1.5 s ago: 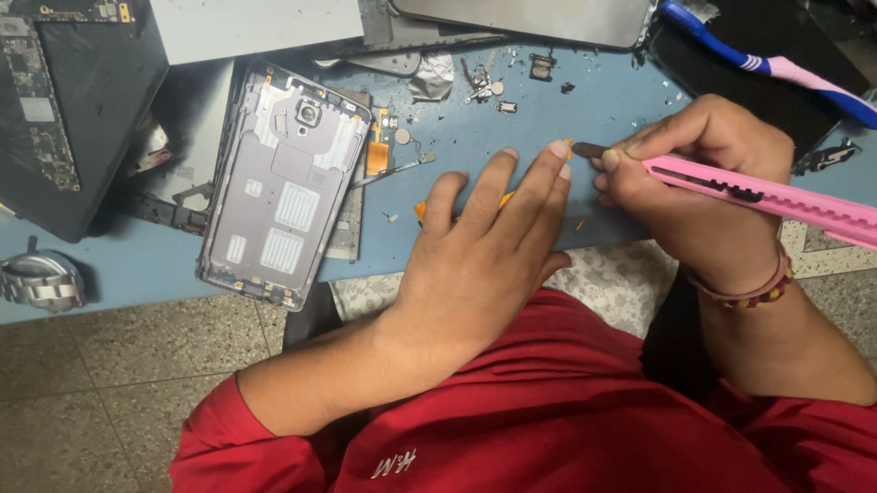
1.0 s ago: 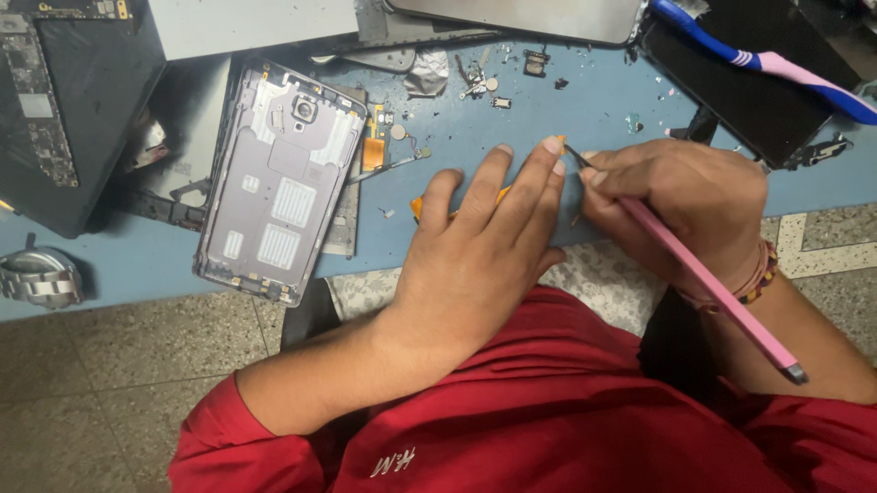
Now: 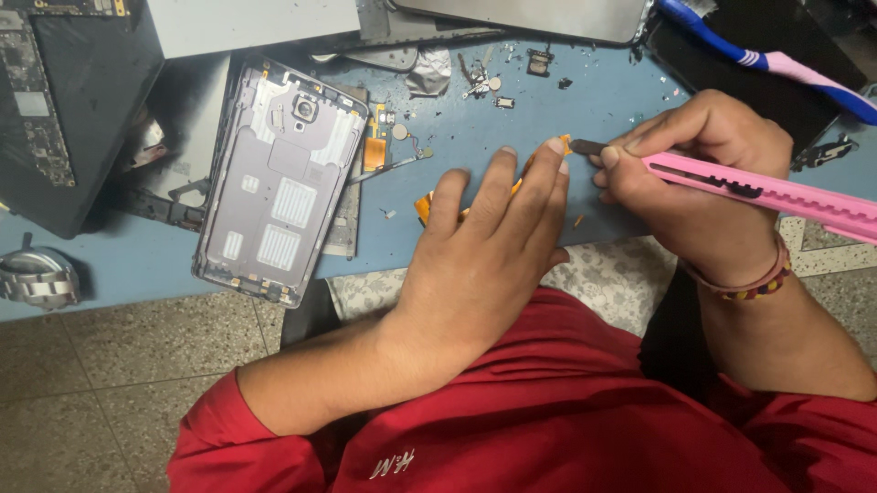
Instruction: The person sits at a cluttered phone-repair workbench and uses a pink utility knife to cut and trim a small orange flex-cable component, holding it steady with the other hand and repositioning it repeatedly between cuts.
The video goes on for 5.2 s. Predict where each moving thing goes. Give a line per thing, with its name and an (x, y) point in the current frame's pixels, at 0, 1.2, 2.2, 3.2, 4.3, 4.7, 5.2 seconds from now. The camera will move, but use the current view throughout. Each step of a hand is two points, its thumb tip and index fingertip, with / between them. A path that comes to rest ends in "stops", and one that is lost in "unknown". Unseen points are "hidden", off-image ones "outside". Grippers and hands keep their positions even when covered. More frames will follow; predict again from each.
pink utility knife: (740, 186) (740, 184) (730, 237) (659, 273) (735, 208) (738, 202) (726, 225)
left hand: (553, 252)/(553, 165) (554, 254)/(553, 165) (543, 250)/(554, 167) (544, 258)/(553, 170) (540, 240)/(552, 164) (538, 234)/(550, 163) (533, 224)/(549, 163)
right hand: (610, 146)/(641, 150) (609, 144)/(640, 148) (597, 158)/(626, 167) (566, 191)/(585, 187) (594, 151)/(628, 148) (596, 151)/(628, 149) (590, 154)/(620, 161)

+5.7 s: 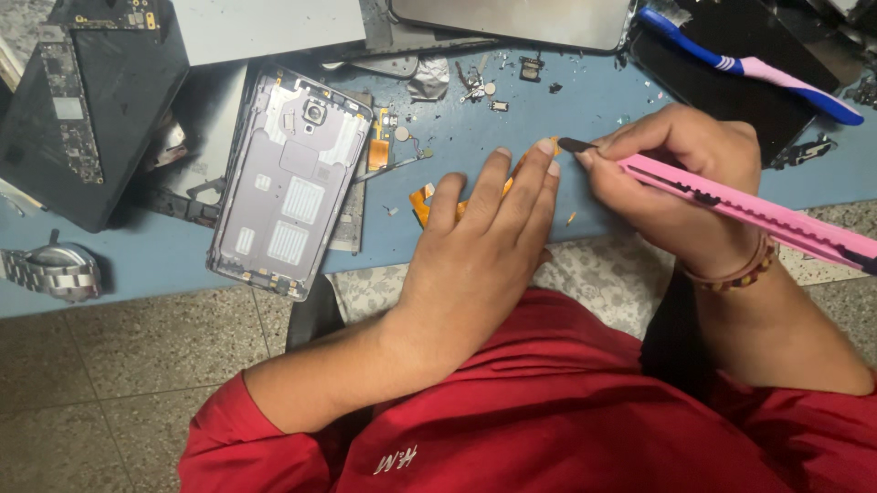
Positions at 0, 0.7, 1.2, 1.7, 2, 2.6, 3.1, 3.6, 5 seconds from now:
pink utility knife: (721, 201) (731, 183) (732, 176) (730, 178) (729, 179) (730, 185) (704, 234) (719, 206) (727, 190)
right hand: (583, 153)/(608, 153) (594, 152)/(616, 152) (597, 154)/(619, 157) (599, 155)/(619, 155) (589, 156)/(613, 158) (594, 154)/(620, 148) (574, 168)/(598, 165) (586, 157)/(612, 153) (591, 152)/(616, 150)

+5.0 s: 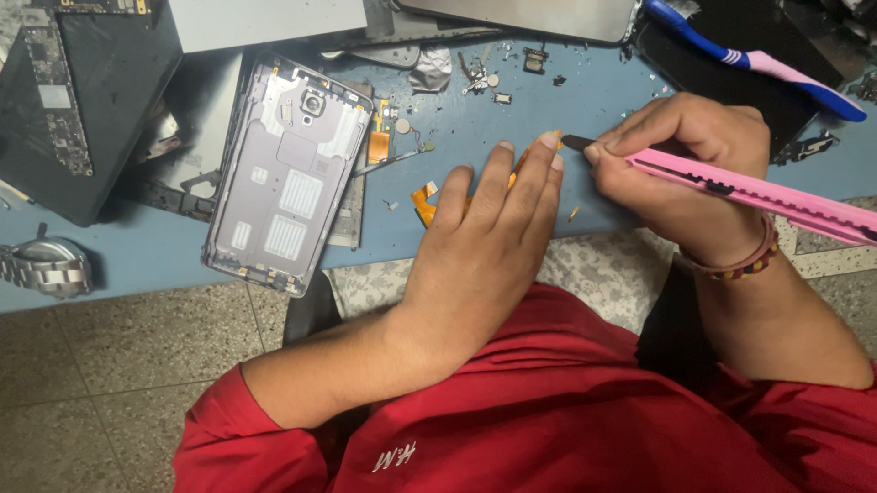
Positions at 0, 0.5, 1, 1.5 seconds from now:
pink utility knife: (729, 186) (730, 184) (691, 241) (726, 193)
right hand: (592, 147)/(618, 145) (595, 148)/(620, 147) (576, 191)/(593, 178) (586, 155)/(613, 152)

